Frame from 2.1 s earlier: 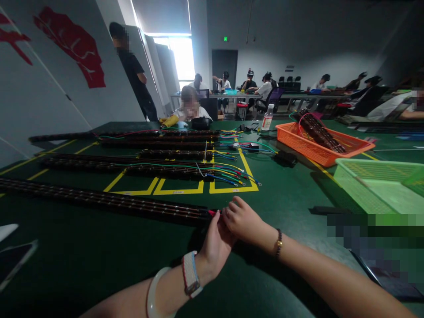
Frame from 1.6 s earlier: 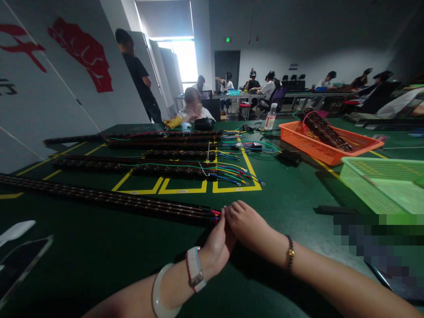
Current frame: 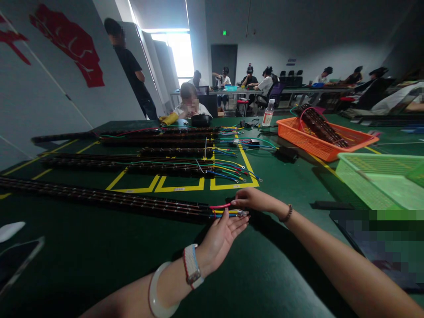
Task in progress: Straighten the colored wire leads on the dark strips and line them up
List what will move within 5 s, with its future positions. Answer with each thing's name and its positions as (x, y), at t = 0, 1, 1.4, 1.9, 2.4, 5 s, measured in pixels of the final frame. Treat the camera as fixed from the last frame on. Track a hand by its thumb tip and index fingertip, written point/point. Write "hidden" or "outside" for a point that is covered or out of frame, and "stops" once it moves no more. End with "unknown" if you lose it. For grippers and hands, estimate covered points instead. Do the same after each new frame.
right hand: (231, 202)/(239, 206) (241, 202)/(250, 210) (236, 201)/(241, 208) (236, 198)/(243, 204) (238, 214)/(246, 217) (227, 213)/(226, 204)

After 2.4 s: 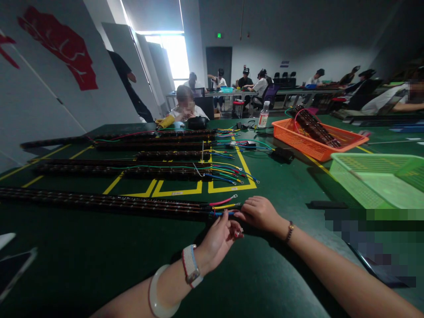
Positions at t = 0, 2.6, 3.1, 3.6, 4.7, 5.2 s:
right hand: (236, 216)/(245, 219) (226, 216)/(225, 207) (226, 216)/(225, 207) (226, 215)/(226, 208) (230, 216)/(225, 214) (237, 216)/(236, 206)

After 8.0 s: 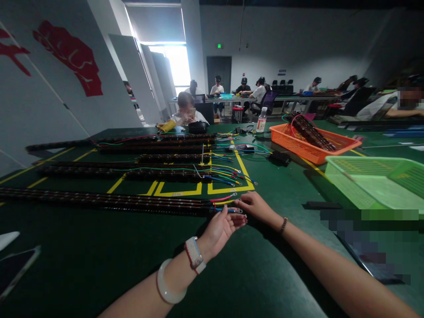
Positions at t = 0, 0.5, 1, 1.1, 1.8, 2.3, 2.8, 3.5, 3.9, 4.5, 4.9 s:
bunch of red, yellow and blue wire leads: (225, 205) (224, 204) (225, 204) (225, 205) (220, 207) (213, 207) (216, 208) (224, 208) stops
left hand: (227, 204)/(239, 213) (227, 203)/(232, 218) (238, 213)/(242, 220) (239, 214)/(243, 223) (240, 212)/(247, 223) (224, 205)/(230, 208) (224, 203)/(235, 207) (224, 202)/(241, 208) (223, 203)/(241, 211) (223, 203)/(240, 210) (223, 204)/(239, 214)
right hand: (234, 200)/(244, 209) (235, 211)/(244, 214) (235, 207)/(243, 204) (233, 206)/(237, 197) (223, 209)/(228, 207) (227, 212)/(227, 212) (233, 215)/(230, 205) (232, 204)/(241, 211) (229, 191)/(233, 197) (238, 210)/(246, 214) (235, 203)/(242, 209)

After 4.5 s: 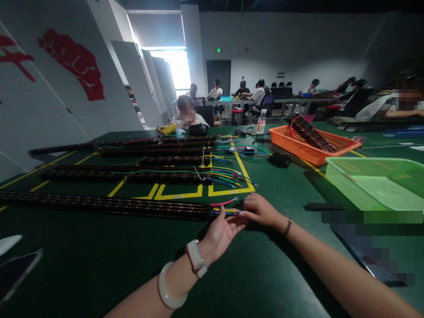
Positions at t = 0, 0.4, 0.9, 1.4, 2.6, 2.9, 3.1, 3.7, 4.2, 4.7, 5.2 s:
bunch of red, yellow and blue wire leads: (225, 209) (225, 209) (225, 208) (225, 209) (221, 209) (220, 210) (217, 209) (217, 210) (224, 211) stops
left hand: (224, 205)/(241, 212) (224, 206)/(240, 216) (225, 209)/(238, 219) (224, 207)/(238, 217) (243, 217)/(248, 230) (236, 210)/(248, 216) (229, 209)/(234, 210) (227, 206)/(236, 209) stops
right hand: (239, 212)/(247, 216) (236, 205)/(243, 211) (236, 203)/(245, 210) (234, 213)/(243, 223) (226, 213)/(229, 209) (229, 210)/(231, 211) (230, 211)/(232, 213) (233, 217)/(228, 208) (237, 213)/(240, 214) (232, 206)/(241, 211) (232, 199)/(237, 206)

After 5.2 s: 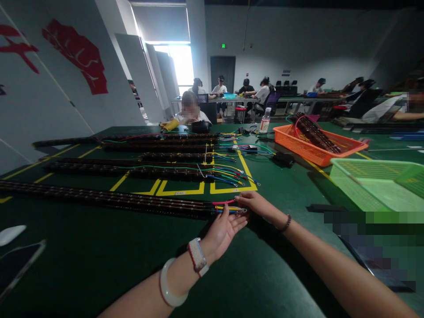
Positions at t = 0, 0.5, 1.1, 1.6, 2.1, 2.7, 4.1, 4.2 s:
bunch of red, yellow and blue wire leads: (228, 208) (228, 208) (228, 209) (227, 207) (228, 207) (228, 208) (217, 209) (218, 210)
left hand: (227, 203)/(242, 208) (228, 204)/(244, 213) (229, 204)/(242, 211) (229, 207)/(240, 216) (228, 207)/(239, 215) (242, 213)/(248, 226) (229, 204)/(237, 210) (229, 204)/(237, 209)
right hand: (234, 198)/(239, 205) (234, 194)/(239, 202) (240, 211)/(251, 218) (238, 200)/(243, 208) (241, 209)/(251, 217) (239, 211)/(247, 213) (230, 214)/(229, 213) (231, 215)/(227, 212)

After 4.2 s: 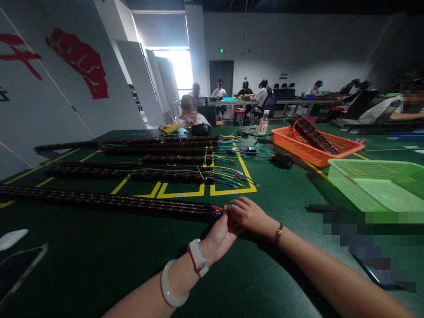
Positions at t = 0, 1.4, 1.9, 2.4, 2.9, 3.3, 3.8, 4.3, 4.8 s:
bunch of red, yellow and blue wire leads: (218, 211) (226, 211) (228, 209) stops
left hand: (229, 205)/(236, 211) (230, 205)/(241, 209) (230, 205)/(243, 214) (230, 206)/(243, 215) (230, 206)/(243, 213) (229, 207)/(241, 216) (228, 208)/(240, 218) (234, 209)/(241, 216) (247, 217)/(248, 228)
right hand: (231, 216)/(227, 214) (233, 204)/(241, 211) (232, 194)/(235, 201) (230, 191)/(234, 199) (243, 206)/(252, 215) (238, 205)/(246, 212) (237, 200)/(243, 207) (238, 212)/(246, 218) (236, 210)/(239, 196)

